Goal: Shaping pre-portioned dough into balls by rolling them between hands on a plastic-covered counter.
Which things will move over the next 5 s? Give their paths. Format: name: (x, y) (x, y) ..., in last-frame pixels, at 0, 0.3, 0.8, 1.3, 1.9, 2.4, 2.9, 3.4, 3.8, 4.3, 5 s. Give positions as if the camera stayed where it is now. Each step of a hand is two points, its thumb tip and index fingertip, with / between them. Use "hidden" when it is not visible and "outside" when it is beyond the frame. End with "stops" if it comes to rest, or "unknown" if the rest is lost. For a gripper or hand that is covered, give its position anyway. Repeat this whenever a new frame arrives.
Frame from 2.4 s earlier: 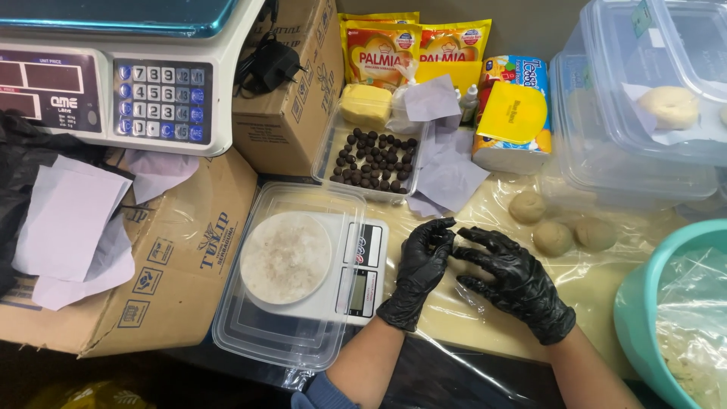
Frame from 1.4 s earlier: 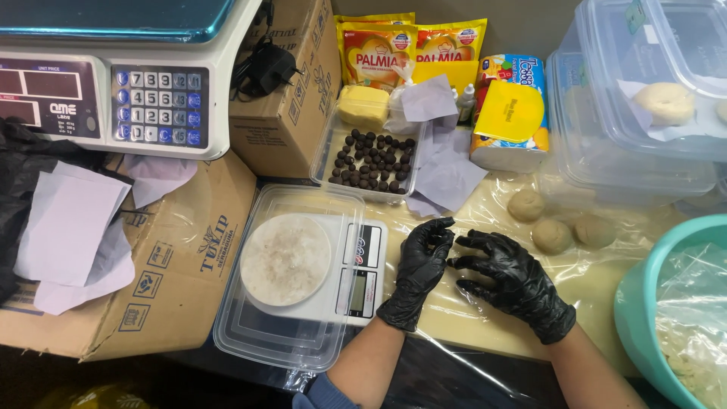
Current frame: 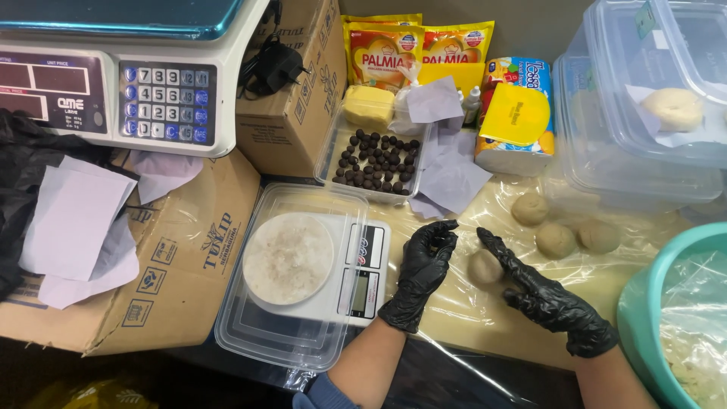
right hand: (462, 272)/(471, 222) (479, 244)/(476, 217) (512, 223)/(482, 205) (481, 235)/(461, 233) (466, 249)/(459, 244) (480, 252)/(461, 249) (496, 240)/(473, 223) (487, 247)/(470, 221) (475, 263)/(459, 236) (462, 280)/(459, 262) (462, 283)/(456, 268)

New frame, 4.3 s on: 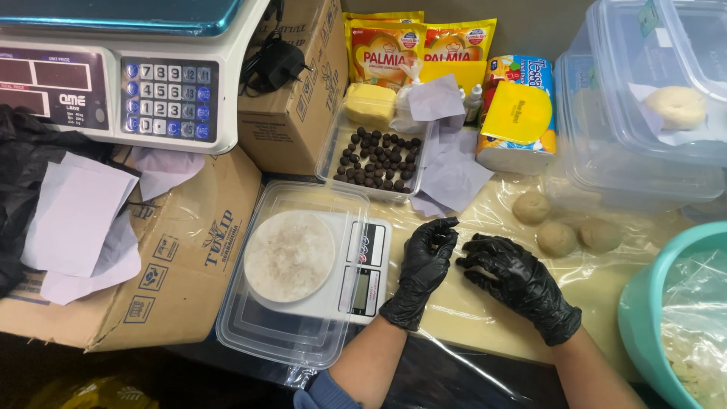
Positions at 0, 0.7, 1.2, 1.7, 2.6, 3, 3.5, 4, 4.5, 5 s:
right hand: (464, 279)/(461, 261) (464, 282)/(459, 267) (462, 282)/(459, 253) (465, 271)/(463, 246) (454, 273)/(456, 253) (455, 274)/(457, 259) (461, 271)/(462, 256) (459, 270)/(459, 256) (483, 245)/(482, 231) (509, 229)/(493, 220)

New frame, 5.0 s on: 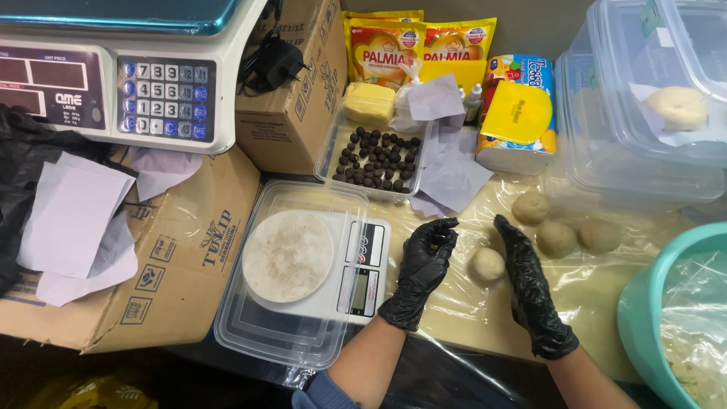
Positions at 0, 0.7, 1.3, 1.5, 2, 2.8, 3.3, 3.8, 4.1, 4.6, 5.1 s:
beige dough ball: (486, 265) (485, 266) (485, 272) (484, 272) (484, 269) (471, 267) (472, 274) stops
right hand: (507, 229)/(491, 220) (479, 233)/(463, 229) (463, 255)/(462, 256) (459, 251)/(459, 250) (515, 277)/(514, 249) (449, 273)/(456, 244) (458, 267)/(451, 257) (452, 271)/(447, 266) (453, 272)/(449, 266) stops

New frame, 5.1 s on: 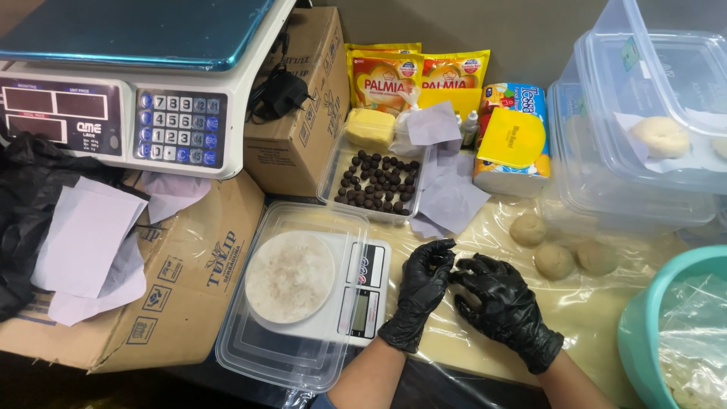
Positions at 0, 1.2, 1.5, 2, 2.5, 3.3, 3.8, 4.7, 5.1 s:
right hand: (458, 288)/(448, 280) (461, 289)/(450, 273) (458, 290)/(453, 273) (453, 309)/(456, 276) (457, 293)/(461, 276) (450, 294)/(450, 273) stops

